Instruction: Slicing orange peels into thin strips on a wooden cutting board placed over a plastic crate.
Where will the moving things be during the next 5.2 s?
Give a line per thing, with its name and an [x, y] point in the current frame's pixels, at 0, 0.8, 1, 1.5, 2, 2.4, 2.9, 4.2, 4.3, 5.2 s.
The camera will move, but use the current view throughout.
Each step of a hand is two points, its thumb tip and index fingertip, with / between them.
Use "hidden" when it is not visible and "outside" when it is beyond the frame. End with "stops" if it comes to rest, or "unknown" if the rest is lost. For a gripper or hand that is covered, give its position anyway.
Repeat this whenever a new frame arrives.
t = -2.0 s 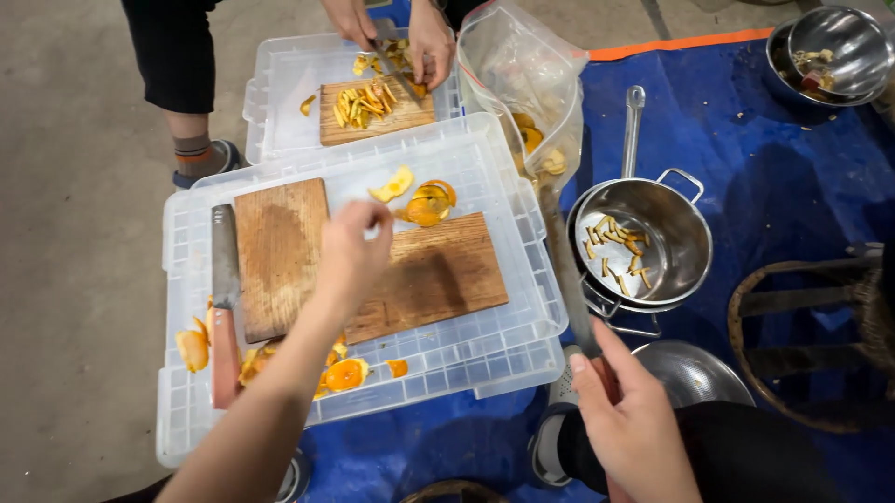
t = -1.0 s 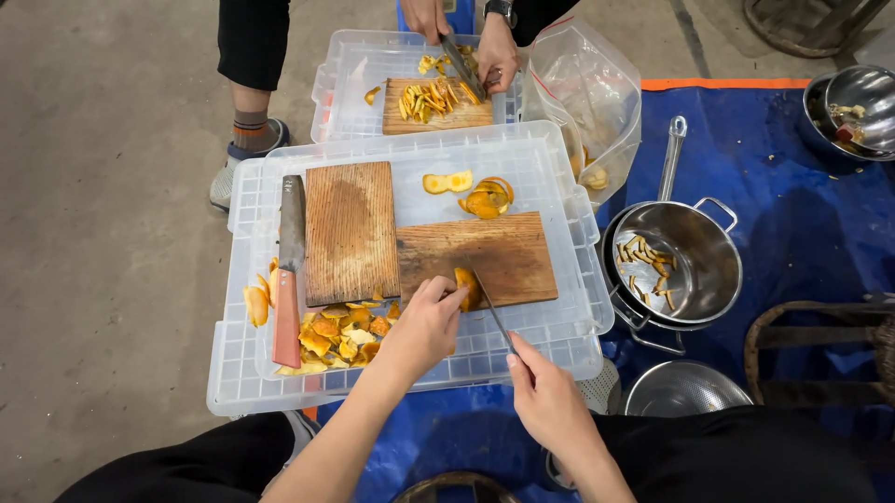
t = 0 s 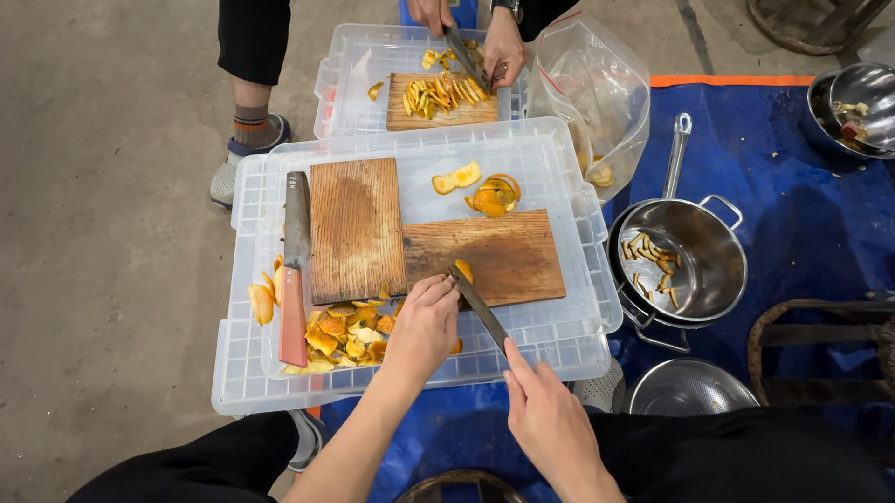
knife with pink handle: [503, 342] [512, 342] [517, 342] [501, 347] [506, 343] [501, 346] [497, 360] [490, 348] [488, 347] [497, 347]
left hand: [457, 301]/[461, 289] [442, 313]/[461, 283] [442, 312]/[460, 288] [452, 300]/[460, 301] [445, 308]/[461, 290] [448, 300]/[459, 292] [447, 299]/[455, 290] [450, 298]/[458, 298] [452, 297]/[458, 295] [445, 295]/[456, 288]
right hand: [507, 377]/[507, 340] [512, 346]/[513, 320] [514, 355]/[514, 326] [504, 377]/[504, 340] [506, 349]/[504, 323] [502, 367]/[499, 335] [494, 378]/[495, 343] [489, 378]/[493, 342] [488, 371]/[491, 336] [499, 371]/[496, 336]

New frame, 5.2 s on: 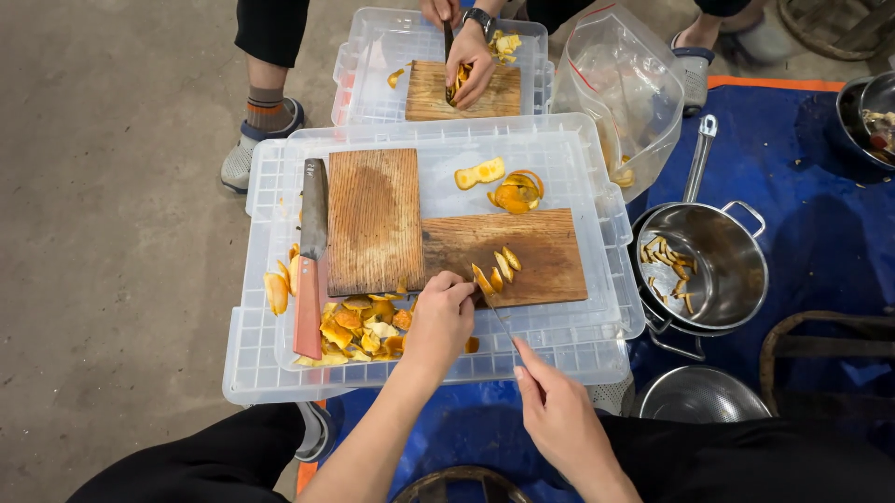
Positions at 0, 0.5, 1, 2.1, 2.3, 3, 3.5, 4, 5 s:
knife with pink handle: [517, 349] [517, 351] [533, 362] [554, 367] [577, 367] [631, 350] [617, 348] [584, 344] [522, 352]
small orange peel piece: [485, 278] [485, 280] [509, 267] [517, 275] [524, 278] [683, 141] hidden hidden hidden
long orange peel piece: [480, 173] [480, 173] [480, 173] [480, 173] [480, 173] [480, 173] [480, 173] [477, 175] [481, 274]
left hand: [463, 292]/[475, 286] [471, 290]/[475, 295] [475, 293]/[476, 284] [506, 281]/[514, 277] [498, 279]/[507, 281] [676, 182]/[693, 155] [661, 197]/[663, 203] [457, 181]/[447, 173] [447, 302]/[467, 287]
right hand: [520, 374]/[516, 338] [519, 368]/[515, 338] [535, 371]/[530, 339] [565, 361]/[551, 340] [589, 359]/[580, 336] [643, 351]/[626, 328] [628, 344]/[609, 332] [588, 344]/[586, 320] [533, 383]/[529, 346]

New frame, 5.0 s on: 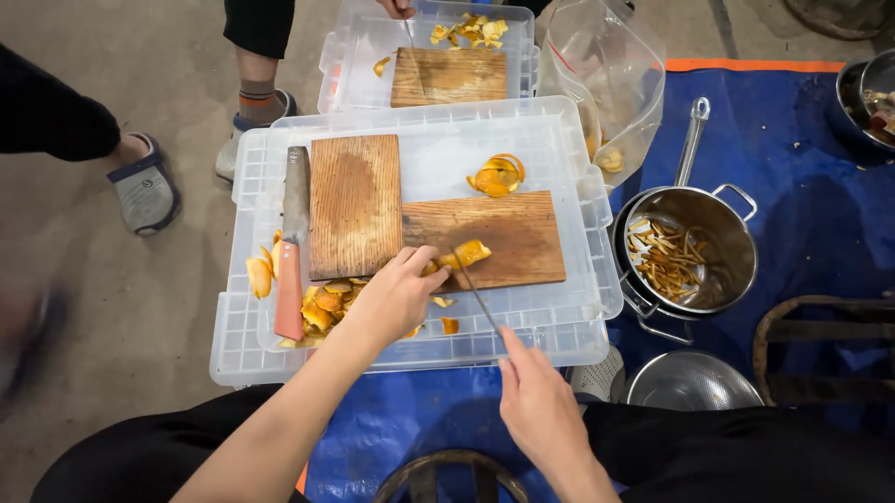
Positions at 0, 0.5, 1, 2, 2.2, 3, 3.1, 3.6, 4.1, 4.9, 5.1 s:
knife with pink handle: [498, 333] [488, 334] [484, 323] [507, 327] [505, 326] [498, 307] [504, 321] [573, 357] [585, 348] [507, 359] [506, 351]
left hand: [426, 285]/[446, 270] [425, 297]/[445, 269] [428, 272]/[442, 268] [434, 272]/[467, 245] [437, 274]/[464, 245] [444, 277]/[464, 242] [446, 278]/[463, 242] [458, 267]/[462, 262] [480, 289]/[481, 284] [459, 257]/[454, 253] [461, 253]/[451, 261]
right hand: [506, 362]/[505, 327] [493, 360]/[493, 326] [488, 343]/[489, 314] [504, 336]/[508, 307] [503, 334]/[511, 306] [497, 318]/[500, 292] [504, 332]/[508, 305] [569, 363]/[550, 341] [579, 352]/[588, 319] [501, 371]/[509, 347] [500, 364]/[509, 335]

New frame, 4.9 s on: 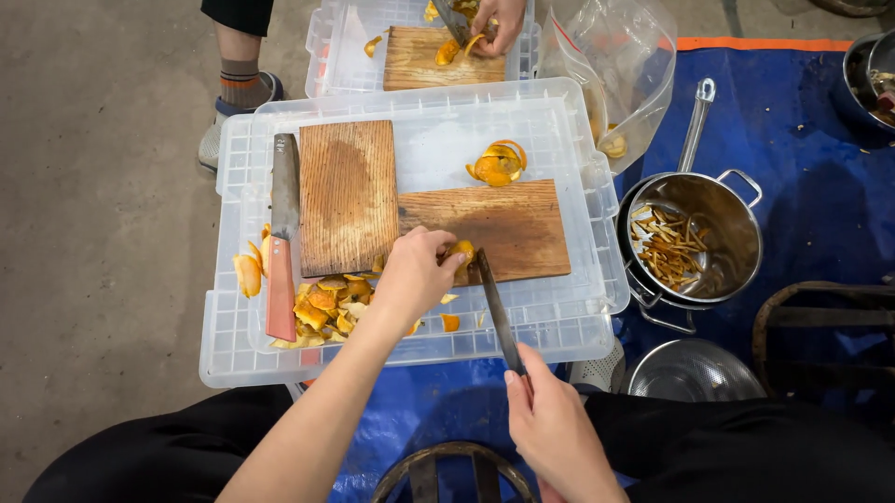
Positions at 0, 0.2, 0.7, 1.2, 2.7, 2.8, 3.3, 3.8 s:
knife with pink handle: [513, 361] [512, 352] [522, 325] [521, 319] [510, 319] [509, 318] [504, 308] [513, 320]
left hand: [461, 252]/[455, 247] [462, 248]/[451, 256] [465, 253]/[462, 255] [456, 263]/[467, 247] [463, 265]/[467, 259] stops
right hand: [508, 374]/[515, 346] [507, 366]/[514, 334] [517, 331]/[518, 299] [519, 334]/[522, 302] [515, 348]/[517, 313] [513, 348]/[514, 311] [506, 334]/[507, 301] [510, 324]/[513, 296]

